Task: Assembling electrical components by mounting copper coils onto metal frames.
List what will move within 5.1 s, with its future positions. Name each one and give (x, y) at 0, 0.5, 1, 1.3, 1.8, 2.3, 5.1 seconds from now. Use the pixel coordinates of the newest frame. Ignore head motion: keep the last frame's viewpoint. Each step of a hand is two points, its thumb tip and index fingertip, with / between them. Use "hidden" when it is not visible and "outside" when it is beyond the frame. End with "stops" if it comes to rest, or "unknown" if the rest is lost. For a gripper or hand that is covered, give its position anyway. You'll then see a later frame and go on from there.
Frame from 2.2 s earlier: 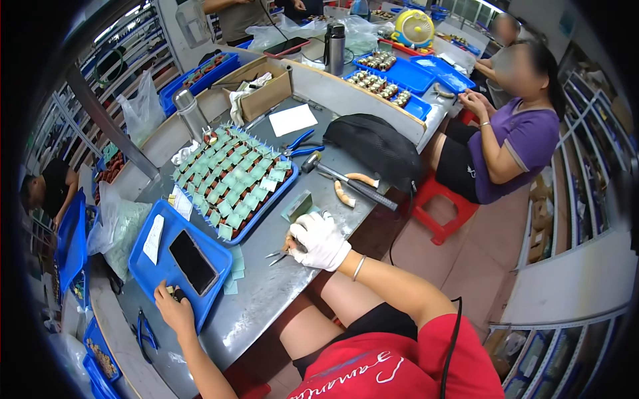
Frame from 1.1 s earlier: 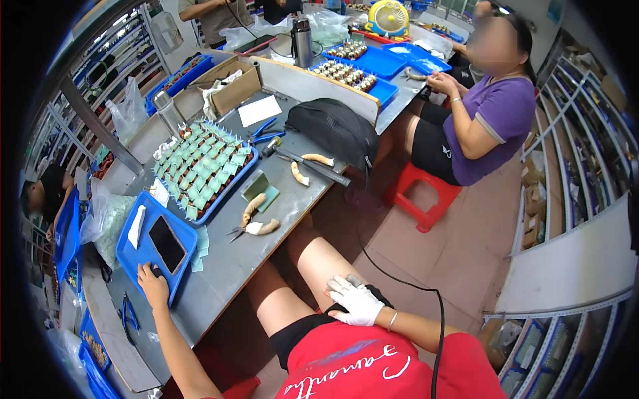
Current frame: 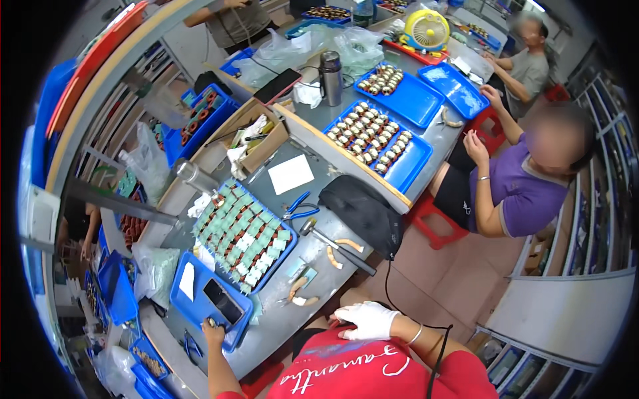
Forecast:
left hand: (220, 326)/(204, 318) (232, 346)/(216, 344) (302, 381)/(299, 385) (283, 370)/(281, 371) (213, 318)/(206, 303) (210, 338)/(206, 328) (282, 256)/(307, 253)
right hand: (341, 334)/(337, 317) (346, 365)/(314, 336) (410, 373)/(391, 385) (224, 277)/(222, 270) (172, 317)/(178, 322) (169, 327)/(180, 343) (261, 352)/(243, 324)

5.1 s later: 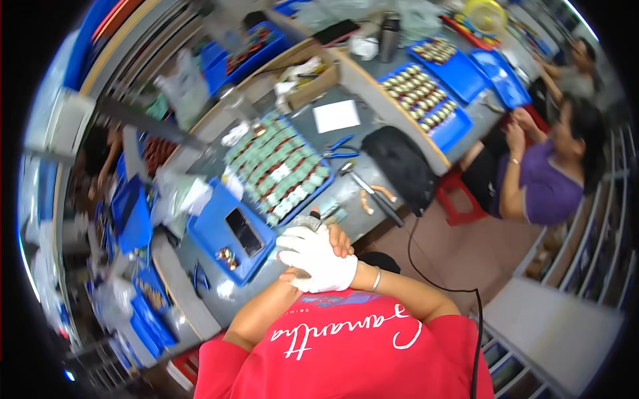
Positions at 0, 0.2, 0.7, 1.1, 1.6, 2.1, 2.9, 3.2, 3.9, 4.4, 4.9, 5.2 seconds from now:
copper-wound toroidal coil: (225, 254) (225, 254) (225, 254) (225, 254) (225, 254) (225, 254) (225, 254) (225, 254) (235, 259) (232, 260) (247, 245) (256, 232)
copper-wound toroidal coil: (232, 263) (232, 263) (232, 263) (232, 263) (232, 263) (232, 263) (232, 263) (233, 264) (237, 265) (238, 265) (248, 253) (245, 256)
left hand: (320, 190)/(344, 192) (298, 236)/(312, 238) (285, 256)/(293, 255) (299, 238)/(294, 230) (297, 231)/(295, 230) (309, 237)/(307, 234) (245, 267)/(225, 264) (243, 260)/(221, 253) (247, 272)/(235, 258) (246, 261)/(234, 254) (269, 250)/(248, 227) (240, 243)/(246, 231)
right hand: (287, 281)/(275, 249) (271, 297)/(265, 279) (333, 191)/(341, 189) (343, 173)/(313, 186) (313, 203)/(295, 218) (317, 221)/(311, 221) (350, 208)/(351, 201) (352, 212)/(354, 206) (344, 204)/(342, 197) (317, 236)/(314, 229) (270, 237)/(270, 225) (275, 226)/(273, 215)

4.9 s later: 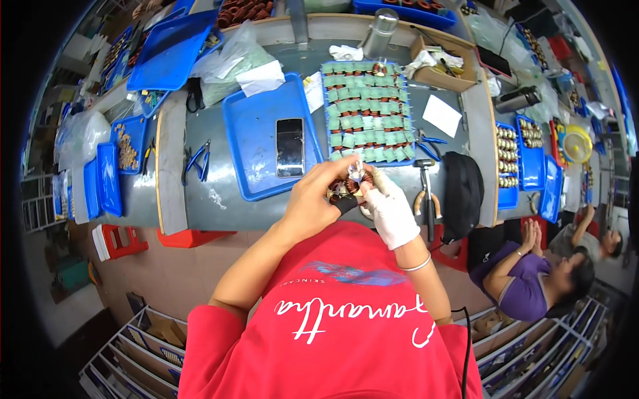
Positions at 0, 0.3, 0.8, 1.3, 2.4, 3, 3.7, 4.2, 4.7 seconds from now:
copper-wound toroidal coil: (353, 183) (384, 182) (388, 178) (384, 180) (389, 183) (346, 181) (228, 181) (226, 180) (222, 183)
copper-wound toroidal coil: (340, 190) (342, 192) (340, 180) (345, 180) (355, 174) (335, 189) (222, 183) (219, 185) (219, 191)
left hand: (353, 198)/(353, 161) (339, 173)/(344, 161) (355, 193)/(340, 154) (356, 198)/(347, 166) (341, 178)/(345, 152) (354, 183)/(347, 170) (233, 186)/(225, 177) (228, 186)/(214, 184) (221, 196)/(201, 188)
right hand: (363, 186)/(358, 169) (395, 186)/(381, 166) (394, 186)/(393, 165) (383, 190)/(387, 166) (397, 185)/(393, 165) (350, 214)/(357, 177) (357, 222)/(352, 204) (353, 229)/(354, 214) (378, 218)/(380, 201)

